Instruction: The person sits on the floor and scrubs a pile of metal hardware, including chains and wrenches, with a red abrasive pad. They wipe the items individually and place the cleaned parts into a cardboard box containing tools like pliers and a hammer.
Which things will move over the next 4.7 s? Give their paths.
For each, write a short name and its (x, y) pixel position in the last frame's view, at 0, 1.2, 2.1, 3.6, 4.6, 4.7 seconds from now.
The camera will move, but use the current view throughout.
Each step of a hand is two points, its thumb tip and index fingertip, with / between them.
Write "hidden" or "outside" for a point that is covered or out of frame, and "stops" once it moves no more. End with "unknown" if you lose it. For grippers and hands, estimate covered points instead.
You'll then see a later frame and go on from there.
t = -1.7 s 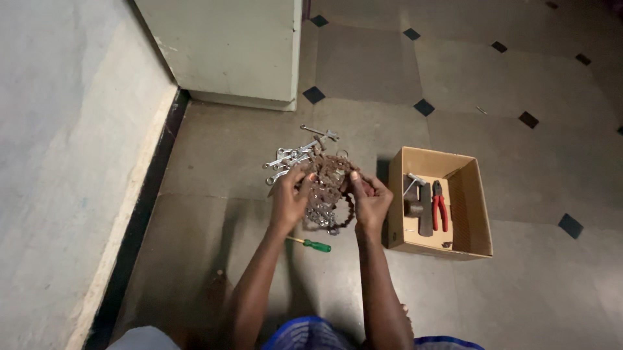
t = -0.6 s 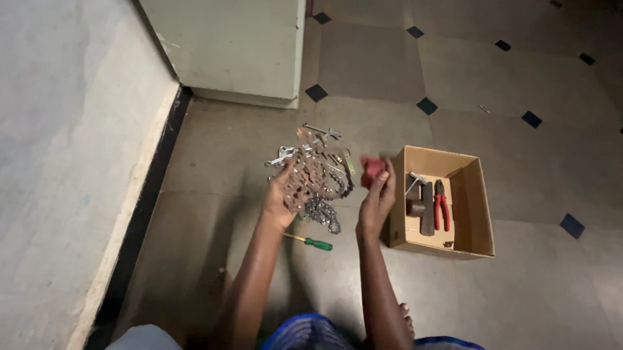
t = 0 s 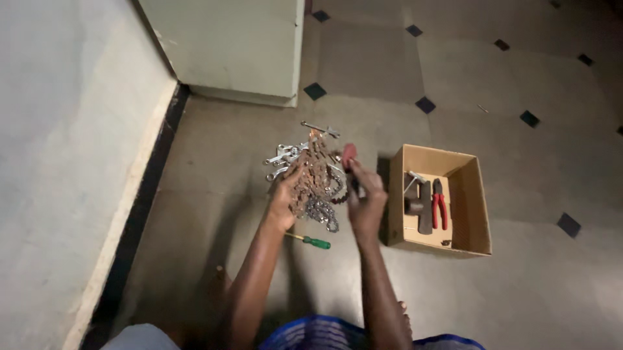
rusty brown chain: (314, 175) (308, 174) (318, 180) (324, 193) (327, 213) (326, 203)
red abrasive pad: (349, 156) (328, 158) (342, 157) (378, 141) (355, 162) (366, 158)
left hand: (301, 170)/(308, 156) (296, 166)/(304, 151) (309, 170)/(321, 165) (313, 176)/(329, 169) (327, 190)/(337, 188) (320, 179)/(335, 180)
right hand: (350, 182)/(352, 164) (334, 199)/(327, 170) (351, 185)/(340, 164) (379, 184)/(376, 156) (370, 176)/(370, 162) (375, 176)/(376, 158)

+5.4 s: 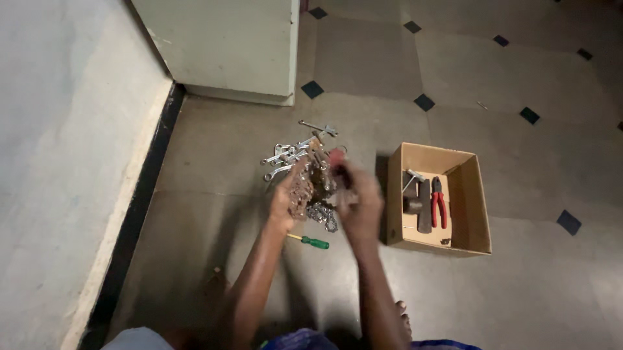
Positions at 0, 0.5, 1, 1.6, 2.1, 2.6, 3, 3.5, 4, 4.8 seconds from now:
rusty brown chain: (309, 182) (309, 180) (314, 177) (319, 179) (309, 196) (320, 189) (317, 184) (324, 184) (321, 183) (317, 173)
red abrasive pad: (337, 161) (299, 172) (303, 172) (310, 172) (317, 166) (354, 166) (350, 172) (346, 178) (353, 174) (314, 184)
left hand: (295, 169)/(309, 158) (293, 173)/(293, 160) (298, 173)/(298, 158) (302, 176)/(300, 159) (305, 170)/(318, 159) (309, 179)/(318, 171) (316, 182)/(322, 176) (318, 181)/(319, 166) (312, 182)/(313, 164) (309, 179)/(313, 163)
right hand: (338, 183)/(340, 162) (454, 238)/(459, 215) (415, 221)/(423, 202) (330, 230)/(326, 213) (323, 203)/(316, 173) (357, 177)/(353, 164) (336, 204)/(323, 195) (353, 194)/(340, 184) (359, 188)/(349, 177) (322, 203)/(317, 186)

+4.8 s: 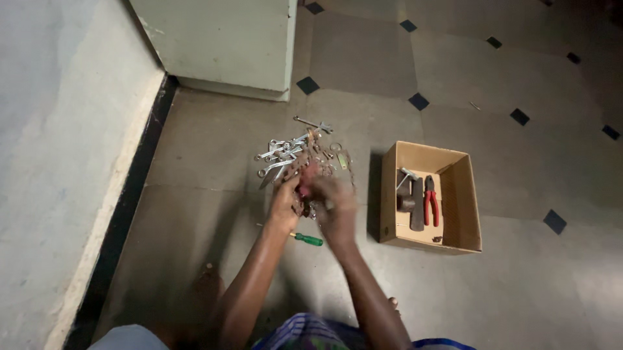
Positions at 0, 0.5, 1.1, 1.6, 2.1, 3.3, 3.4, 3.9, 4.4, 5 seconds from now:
rusty brown chain: (311, 167) (307, 164) (309, 180) (315, 191) (323, 199) (309, 187) (309, 185) (300, 176) stops
red abrasive pad: (309, 177) (300, 184) (323, 164) (331, 162) (349, 160) (355, 170) (354, 166) (350, 174) (325, 176) (315, 173)
left hand: (303, 173)/(308, 157) (292, 169)/(298, 154) (303, 169)/(311, 158) (318, 180)/(326, 169) (321, 188)/(331, 175) (300, 177)/(309, 166) (298, 175)/(308, 163) (284, 167)/(290, 148) (294, 173)/(298, 157) (301, 171)/(305, 154)
right hand: (316, 197)/(312, 179) (310, 196)/(308, 185) (334, 180)/(330, 166) (345, 177)/(338, 166) (357, 170)/(354, 160) (356, 179)/(352, 170) (360, 178)/(356, 168) (356, 185)/(352, 172) (337, 189)/(325, 177) (330, 192)/(319, 175)

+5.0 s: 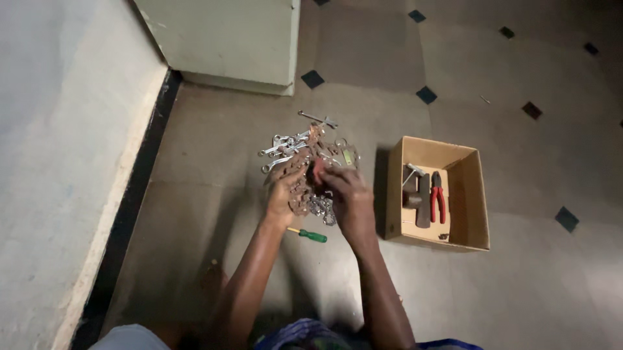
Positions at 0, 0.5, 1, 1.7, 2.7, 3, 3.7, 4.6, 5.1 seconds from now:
rusty brown chain: (305, 175) (315, 167) (308, 166) (317, 179) (322, 196) (323, 192) (312, 208) (319, 177) (316, 184)
red abrasive pad: (317, 171) (302, 179) (288, 183) (343, 170) (342, 155) (345, 161) (309, 169) (352, 157) (327, 170)
left hand: (303, 169)/(308, 151) (294, 161)/(303, 150) (278, 154)/(288, 145) (290, 156)/(301, 158) (316, 181)/(309, 182) (315, 181)/(309, 179) (316, 192)/(308, 188) (305, 173)/(298, 174) (306, 169)/(301, 173)
right hand: (333, 191)/(322, 174) (316, 198)/(308, 181) (300, 212)/(291, 190) (338, 185)/(348, 161) (352, 174)/(346, 159) (352, 177)/(345, 160) (322, 194)/(311, 176) (358, 180)/(349, 165) (343, 191)/(331, 175)

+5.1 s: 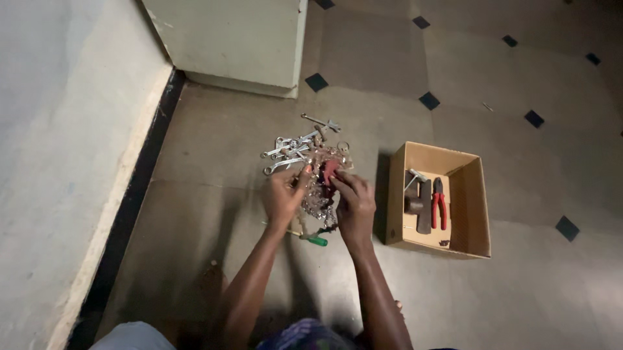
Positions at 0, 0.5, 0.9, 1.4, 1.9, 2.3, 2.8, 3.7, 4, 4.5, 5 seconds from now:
rusty brown chain: (318, 185) (318, 184) (313, 176) (303, 169) (315, 167) (346, 177) (418, 193) (409, 200) (423, 190) (425, 183) (425, 183)
red abrasive pad: (330, 171) (327, 177) (337, 166) (346, 170) (369, 190) (370, 200) (433, 215) hidden hidden hidden hidden
left hand: (309, 170)/(304, 173) (305, 170)/(299, 166) (294, 162)/(292, 176) (277, 156)/(280, 168) (289, 158)/(292, 171) (330, 172)/(329, 173) (399, 207)/(395, 195) (399, 233)/(397, 230) (393, 229)/(390, 226) (398, 232)/(398, 231) (395, 231)/(393, 230)
right hand: (345, 193)/(334, 176) (344, 191)/(331, 179) (351, 187)/(340, 173) (360, 188)/(350, 172) (379, 183)/(366, 180) (382, 194)/(370, 197) (437, 216)/(431, 210) (432, 210)/(424, 213) (446, 210)/(439, 211) (450, 208)/(441, 203) (419, 217)/(431, 217)

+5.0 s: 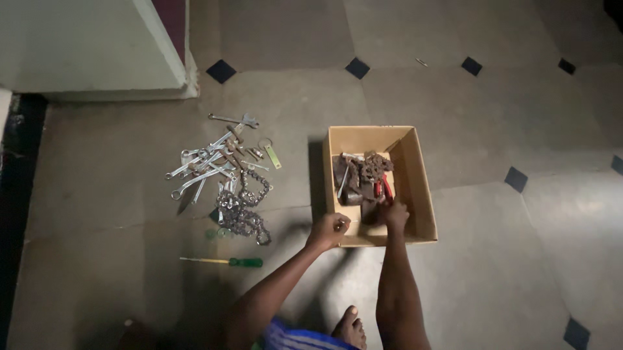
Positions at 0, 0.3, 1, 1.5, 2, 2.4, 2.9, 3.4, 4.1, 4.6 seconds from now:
red-handled pliers: (383, 186) (381, 186) (407, 195) (392, 174) (393, 181) stops
left hand: (351, 224)/(349, 223) (348, 226)/(347, 226) (350, 226)/(350, 225) (349, 229)/(348, 227) (347, 231)/(348, 227) (346, 232)/(346, 231) (346, 232)/(346, 230) (347, 233)/(347, 232) (248, 224)/(247, 223) (247, 225)/(246, 223)
right hand: (378, 200)/(391, 196) (377, 197)/(387, 196) (417, 206)/(419, 212) (408, 180)/(415, 180) (360, 204)/(363, 194) (382, 208)/(380, 206) (375, 200)/(375, 196) (343, 194)/(341, 183) (315, 180)/(316, 176) (267, 222)/(274, 216)

